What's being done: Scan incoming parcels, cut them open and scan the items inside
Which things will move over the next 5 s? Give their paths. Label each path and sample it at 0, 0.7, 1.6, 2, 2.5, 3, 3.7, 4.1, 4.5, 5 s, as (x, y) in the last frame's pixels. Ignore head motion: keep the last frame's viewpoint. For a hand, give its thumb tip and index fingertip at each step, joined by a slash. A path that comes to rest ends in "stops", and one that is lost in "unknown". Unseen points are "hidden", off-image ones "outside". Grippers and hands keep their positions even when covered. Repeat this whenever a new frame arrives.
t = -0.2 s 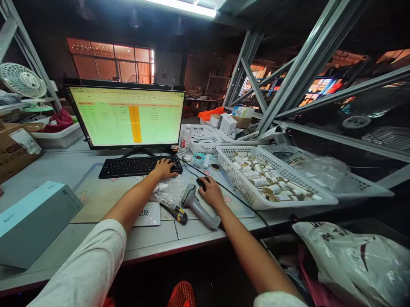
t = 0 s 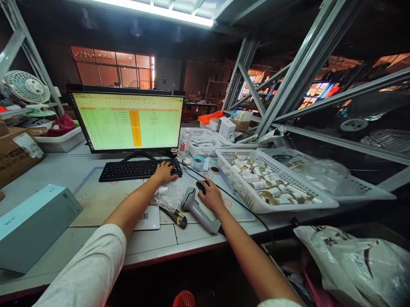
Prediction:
left hand: (178, 176)/(174, 169) (135, 173)/(135, 172) (116, 184)/(112, 175) stops

